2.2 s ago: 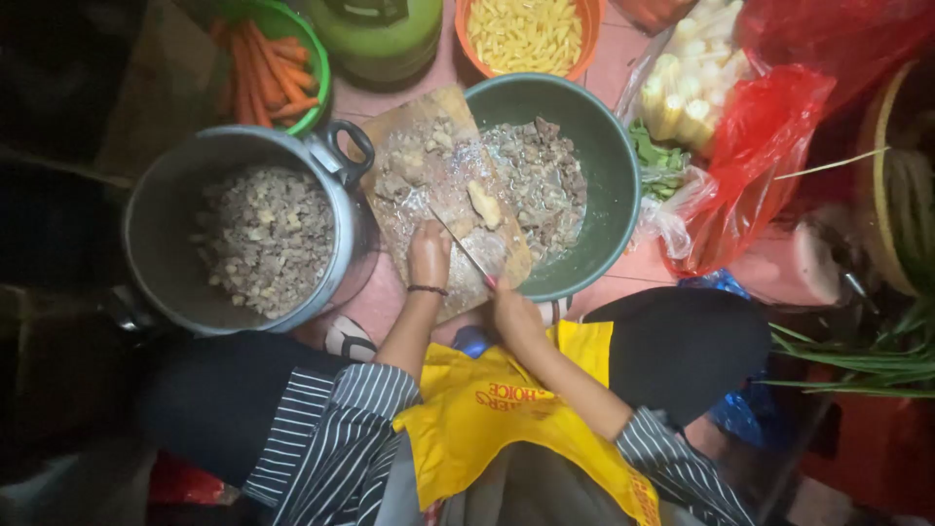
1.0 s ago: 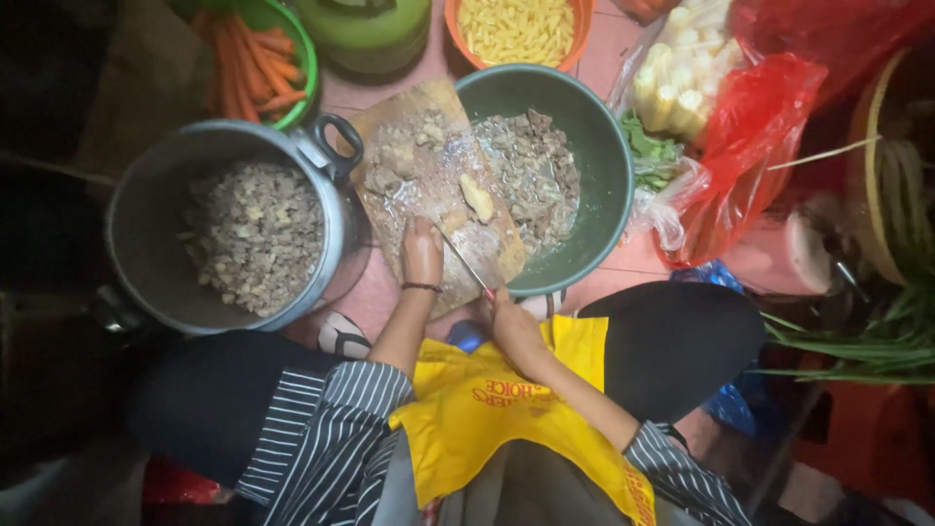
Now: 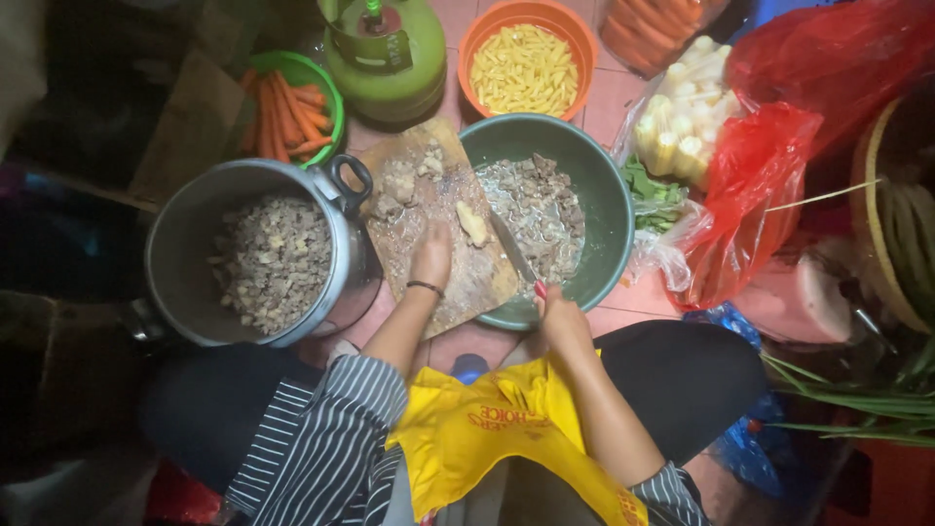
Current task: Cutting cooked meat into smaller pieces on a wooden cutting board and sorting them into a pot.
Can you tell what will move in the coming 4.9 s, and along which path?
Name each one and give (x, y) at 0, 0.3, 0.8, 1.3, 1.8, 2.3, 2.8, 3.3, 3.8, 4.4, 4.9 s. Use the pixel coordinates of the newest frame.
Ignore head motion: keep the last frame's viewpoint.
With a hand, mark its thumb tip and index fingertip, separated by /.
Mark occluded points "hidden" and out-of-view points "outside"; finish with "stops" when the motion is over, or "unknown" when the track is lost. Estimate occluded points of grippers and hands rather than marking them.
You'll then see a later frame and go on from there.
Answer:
red-handled knife: (522, 263) (511, 267) (497, 266) (503, 260) (514, 250) (519, 244) (503, 242) (497, 247) (496, 253) (514, 247) (502, 255)
pale yellow fatty meat piece: (472, 222) (472, 222) (472, 222) (472, 222) (472, 222) (472, 222) (472, 222) (472, 222) (472, 222) (472, 222) (451, 221)
left hand: (444, 236)/(442, 227) (359, 208)/(366, 212) (324, 204)/(316, 199) (414, 242)/(418, 222) (440, 232)/(439, 224) (413, 199)/(417, 195) (405, 320)/(402, 313) (420, 304)/(414, 300) (409, 315)/(402, 316) (303, 276)/(287, 258) (443, 238)/(441, 231)
right hand: (539, 298)/(549, 298) (530, 299)/(543, 297) (519, 302)/(531, 298) (521, 291)/(534, 290) (530, 290)/(541, 288) (535, 283)/(548, 278) (519, 279)/(532, 278) (516, 286)/(528, 285) (515, 288)/(526, 283) (531, 291)/(543, 289) (533, 299)/(529, 292)

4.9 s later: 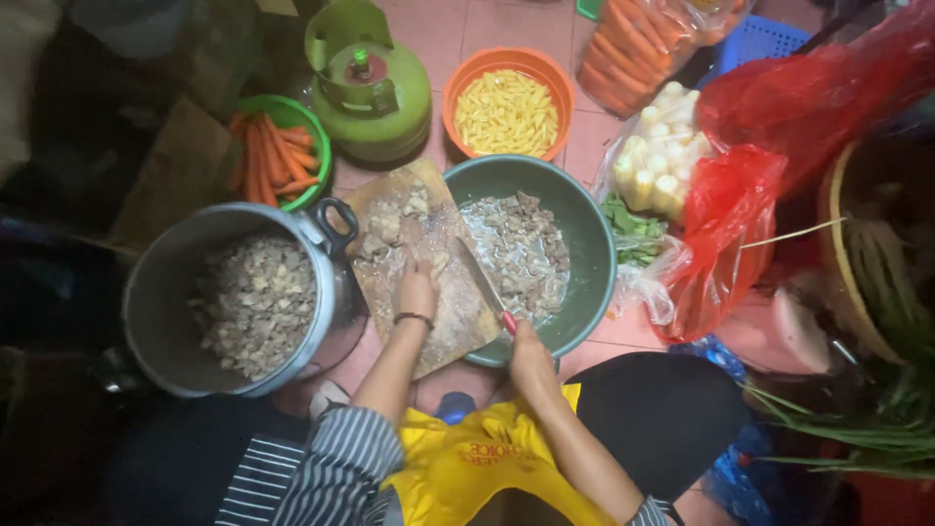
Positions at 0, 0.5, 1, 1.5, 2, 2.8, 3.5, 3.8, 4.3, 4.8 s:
red-handled knife: (489, 291) (464, 306) (464, 302) (468, 306) (446, 285) (457, 299) (469, 311) (446, 320) (430, 291) (430, 290)
pale yellow fatty meat piece: (437, 264) (429, 272) (430, 273) (429, 274) (429, 277) (432, 282) (427, 294) (426, 297) (429, 305) (433, 307)
left hand: (431, 274)/(429, 266) (423, 279)/(430, 270) (423, 281)/(431, 271) (432, 281)/(427, 272) (430, 281)/(425, 278) (434, 290)/(432, 278) (418, 289)/(412, 280) (420, 287)/(414, 282) stops
right hand: (522, 334)/(517, 327) (503, 349)/(500, 340) (495, 351)/(494, 344) (492, 346)/(498, 347) (473, 317)/(478, 316) (482, 332)/(489, 329) (502, 355)/(505, 351) (475, 366)/(480, 361) (462, 332)/(462, 328) (452, 327)/(457, 324)

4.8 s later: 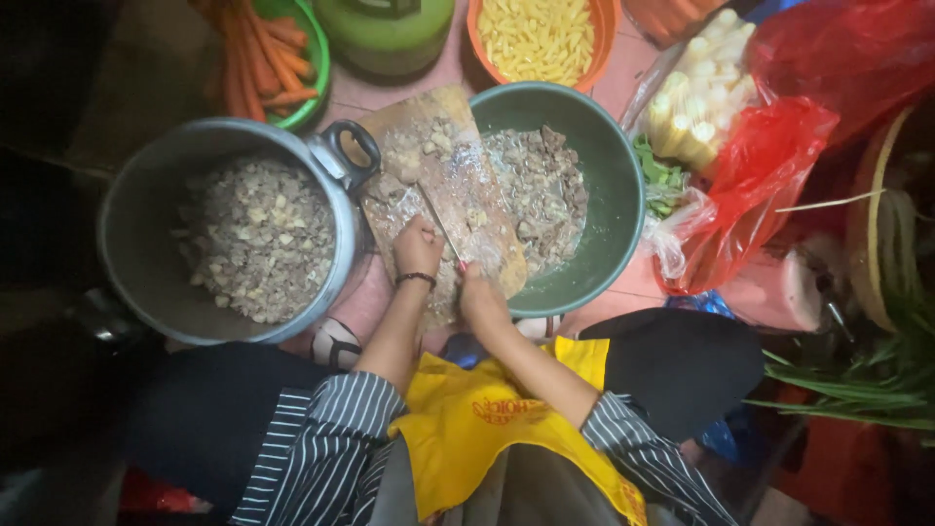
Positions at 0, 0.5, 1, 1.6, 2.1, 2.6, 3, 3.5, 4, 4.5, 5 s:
red-handled knife: (446, 238) (449, 237) (468, 256) (493, 271) (498, 251) (484, 263) (475, 236) (480, 236) (481, 261) stops
pale yellow fatty meat piece: (444, 256) (444, 251) (449, 240) (455, 225) (461, 218) (459, 224) (458, 223) (457, 226) (459, 218) (457, 223) (456, 227)
left hand: (437, 238)/(431, 231) (444, 243)/(438, 236) (398, 241)/(371, 219) (445, 237)/(438, 220) (455, 232)/(453, 209) (461, 224)/(457, 214) (461, 226)/(457, 213) (446, 225)/(449, 213) (453, 231)/(450, 217) stops
right hand: (467, 280)/(471, 276) (474, 276)/(478, 280) (484, 299)/(498, 296) (510, 320)/(521, 319) (510, 296)/(522, 296) (506, 306)/(511, 305) (492, 276)/(495, 274) (493, 271)/(499, 268) (509, 298)/(511, 292) (504, 297)/(506, 300) (502, 300)/(512, 295)

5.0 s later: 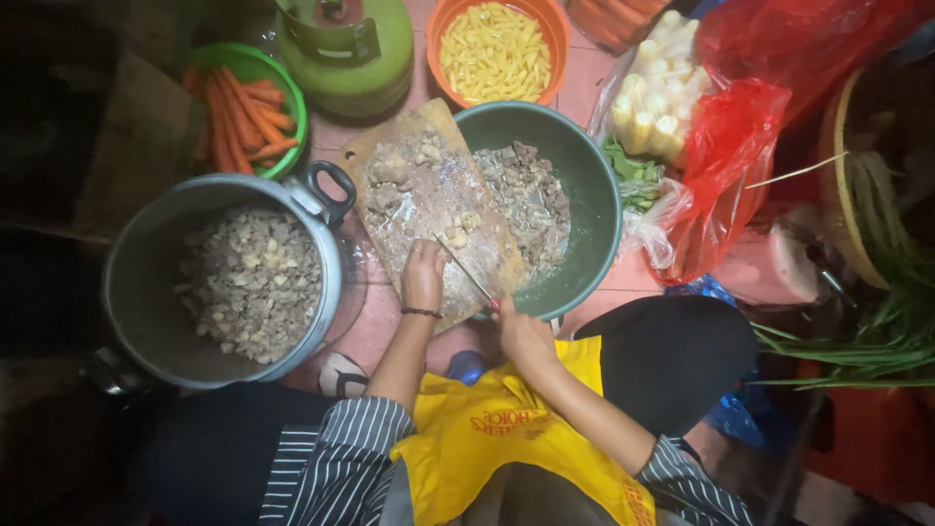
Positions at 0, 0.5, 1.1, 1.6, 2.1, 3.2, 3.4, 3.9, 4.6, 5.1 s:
red-handled knife: (472, 279) (464, 273) (467, 277) (462, 282) (471, 289) (589, 208) (591, 205) (575, 205) (533, 245) (513, 281)
handful of diced pale meat: (460, 229) (460, 229) (460, 229) (460, 229) (460, 229) (434, 221) (426, 234) (441, 233) (246, 238) hidden
left hand: (441, 258)/(436, 246) (436, 256)/(434, 247) (435, 260)/(429, 248) (434, 257)/(430, 247) (426, 254)/(420, 235) (436, 213)/(430, 208) (425, 225)/(416, 217) (445, 243)/(451, 230) (248, 220)/(244, 223) (370, 226)/(372, 230)
right hand: (498, 315)/(508, 309) (495, 297)/(488, 307) (491, 312)/(496, 305) (478, 313)/(488, 305) (496, 320)/(508, 314) (609, 252)/(621, 248) (610, 251)/(622, 247) (595, 249)/(609, 243) (562, 267)/(566, 257) (540, 301)/(548, 301)

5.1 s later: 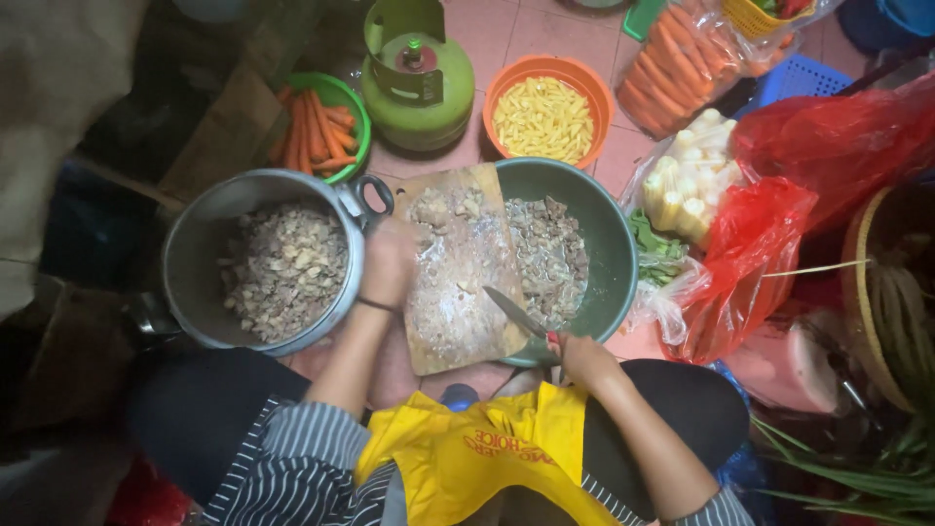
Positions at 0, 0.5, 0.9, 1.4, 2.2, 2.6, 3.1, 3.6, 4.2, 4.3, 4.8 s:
red-handled knife: (527, 320) (525, 326) (527, 324) (512, 297) (513, 297) (513, 296) (480, 295) (484, 306) (507, 287) (507, 290) (506, 305)
gray-brown meat chunk: (419, 230) (417, 236) (416, 240) (445, 277) (452, 278) (449, 269) (445, 272) (456, 278) (457, 268) (457, 268) (456, 282)
left hand: (407, 240)/(408, 244) (426, 262)/(428, 261) (408, 247)/(419, 239) (456, 278)/(446, 273) (452, 280)/(445, 259) (455, 280)/(438, 256) (431, 271)/(427, 261) (450, 287)/(450, 282) (334, 239)/(328, 225) (407, 248)/(411, 237) (461, 276)/(454, 271)
right hand: (551, 344)/(558, 346) (550, 348)/(561, 351) (552, 347)/(564, 349) (542, 334)/(547, 330) (539, 332)/(547, 331) (538, 331)/(546, 329) (530, 333)/(525, 320) (526, 339)/(520, 323) (529, 328)/(538, 322) (530, 329)/(541, 325) (533, 350)/(538, 338)

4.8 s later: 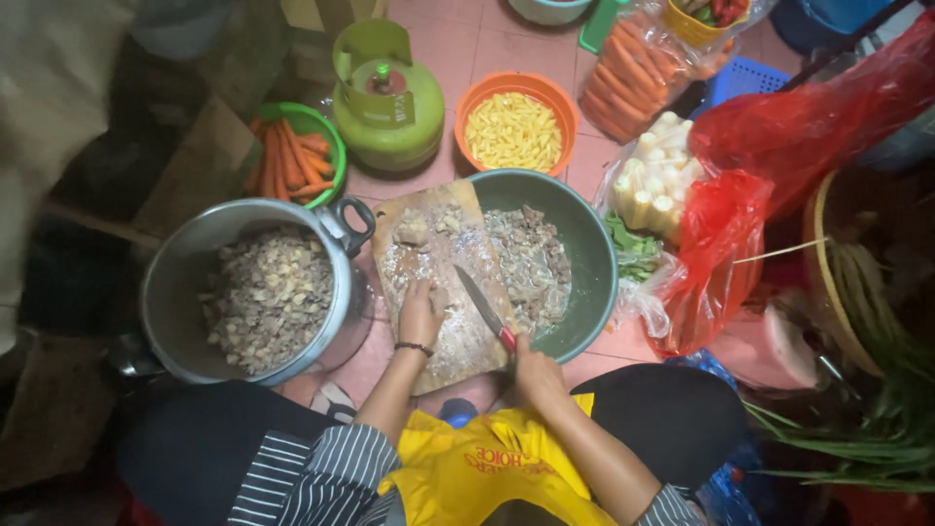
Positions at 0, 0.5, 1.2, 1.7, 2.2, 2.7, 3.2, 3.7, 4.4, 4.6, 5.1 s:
red-handled knife: (489, 316) (478, 322) (473, 329) (469, 322) (468, 320) (470, 322) (472, 323) (464, 323) (455, 306) (474, 332) (465, 328)
left hand: (441, 292)/(434, 287) (443, 306)/(438, 288) (449, 306)/(441, 291) (449, 310)/(441, 297) (446, 312)/(436, 292) stops
right hand: (520, 358)/(524, 346) (500, 367)/(503, 368) (493, 379)/(500, 370) (488, 374)/(496, 369) (494, 371)/(498, 366) (495, 372)/(500, 368) (498, 371)/(503, 365) (496, 369)/(499, 362) (492, 342)/(481, 360) (508, 377)/(509, 370) (494, 372)/(495, 373)

